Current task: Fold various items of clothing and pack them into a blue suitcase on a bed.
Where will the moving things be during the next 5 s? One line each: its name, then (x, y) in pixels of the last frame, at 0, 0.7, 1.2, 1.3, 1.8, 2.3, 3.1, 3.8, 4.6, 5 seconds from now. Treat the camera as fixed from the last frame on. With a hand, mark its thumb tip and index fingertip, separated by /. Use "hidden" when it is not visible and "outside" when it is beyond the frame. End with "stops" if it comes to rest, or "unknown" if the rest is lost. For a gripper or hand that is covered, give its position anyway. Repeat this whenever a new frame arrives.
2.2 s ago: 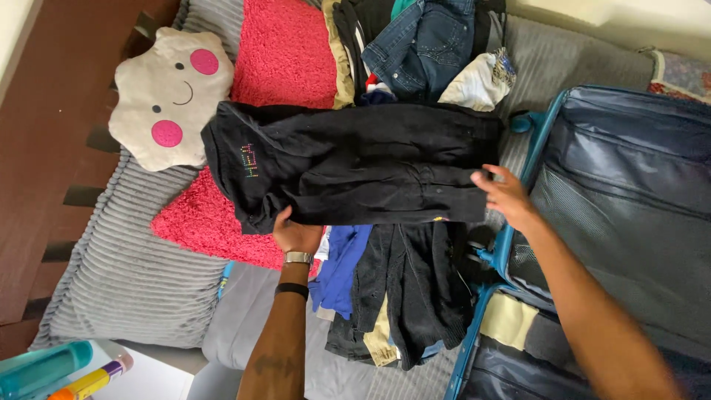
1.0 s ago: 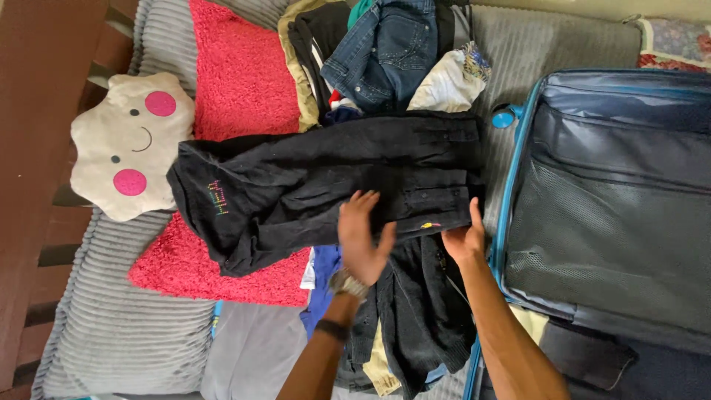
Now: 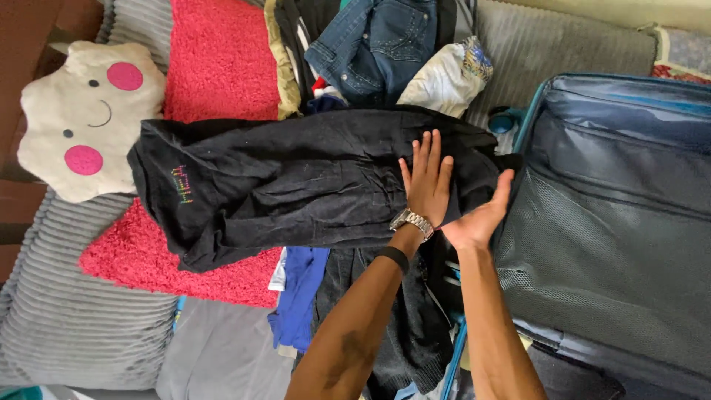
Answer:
black button-up shirt with rainbow print: (320, 181) (289, 174) (274, 182) (274, 182) (286, 182) (278, 176) (273, 176) (259, 186) (287, 220) (278, 209)
left hand: (449, 159)/(434, 131) (361, 194)/(385, 173) (362, 234)/(359, 227) (391, 233)/(375, 213) (389, 156)/(366, 126) (311, 175)/(330, 139) (282, 233)/(309, 208) (352, 238)/(301, 205) (334, 288)/(329, 247) (279, 253)/(289, 239)
right hand: (504, 173)/(466, 154) (343, 202)/(343, 179) (411, 175)/(401, 152) (418, 170)/(431, 151) (402, 174)/(411, 152) (288, 191)/(307, 151) (287, 192)/(289, 154) (317, 158)/(348, 127) (357, 166)/(386, 106) (248, 168)/(250, 126)

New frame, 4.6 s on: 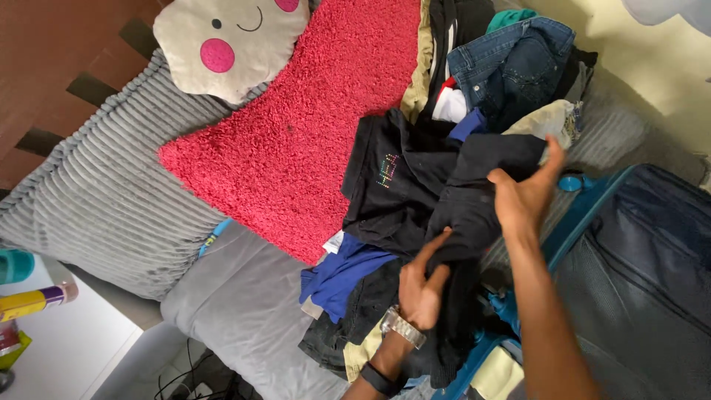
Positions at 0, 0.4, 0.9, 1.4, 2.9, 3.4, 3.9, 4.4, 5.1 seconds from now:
black button-up shirt with rainbow print: (444, 191) (388, 180) (384, 178) (389, 187) (409, 282) (405, 281) (413, 297) (475, 393) outside
left hand: (441, 267)/(445, 231) (353, 220)/(361, 212) (355, 214)/(345, 223) (348, 247)/(338, 227) (339, 324)/(344, 325) (346, 313)/(332, 300) (356, 293)/(354, 286) (420, 388)/(394, 350) outside
right hand: (490, 172)/(545, 134) (390, 133)/(412, 99) (385, 136)/(411, 105) (440, 191)/(439, 150) (487, 314)/(483, 302) (480, 304)/(485, 281) (474, 286)/(467, 281) outside outside

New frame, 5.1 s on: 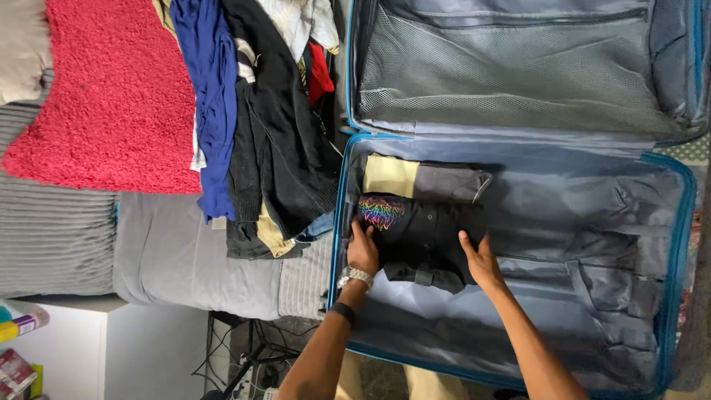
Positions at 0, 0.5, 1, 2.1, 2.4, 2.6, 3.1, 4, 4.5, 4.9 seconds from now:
black button-up shirt with rainbow print: (420, 239) (424, 240) (423, 242) (423, 241) (422, 247) (425, 259) stops
black knit sweater with white stripes: (278, 128) (278, 128) (278, 128) (278, 128) (278, 128) (278, 128) (270, 136) (272, 205) (245, 249) (194, 166)
left hand: (370, 228)/(355, 217) (374, 236)/(359, 211) (404, 238)/(398, 211) (418, 248)/(404, 213) (387, 235)/(376, 203) (314, 203)/(302, 183) (258, 220)/(255, 223) (258, 215)/(261, 201) outside (169, 354)/(203, 318)
right hand: (462, 234)/(478, 221) (468, 235)/(477, 221) (465, 235)/(487, 229) (430, 239)/(435, 212) (409, 235)/(410, 211) (343, 209)/(342, 195) (306, 175)/(313, 173) (241, 329)/(240, 304) (325, 235)/(301, 247) (110, 154)/(120, 144)

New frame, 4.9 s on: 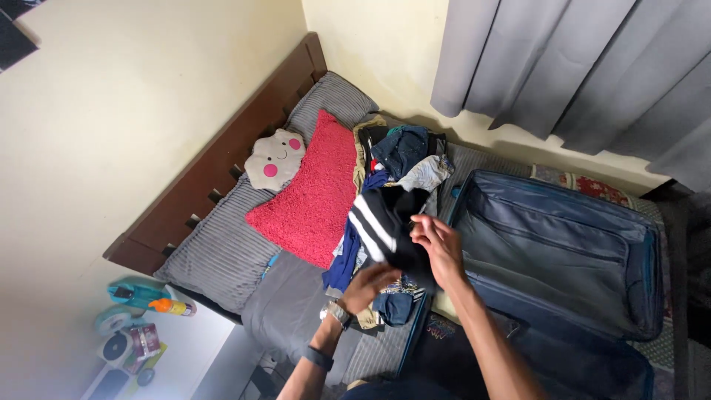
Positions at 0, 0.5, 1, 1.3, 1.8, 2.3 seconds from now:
black knit sweater with white stripes: (394, 233) (388, 278) (393, 274) (407, 255) (413, 246) (412, 247)
left hand: (396, 281)/(401, 279) (391, 266)/(396, 273) (376, 265)/(371, 254) (376, 252)/(381, 248) (395, 209)/(383, 184) (465, 285)/(453, 233)
right hand: (421, 225)/(411, 222) (398, 266)/(392, 268) (401, 235)/(396, 230) (444, 193)/(428, 188) (452, 216)/(445, 209) (436, 218)/(435, 196)

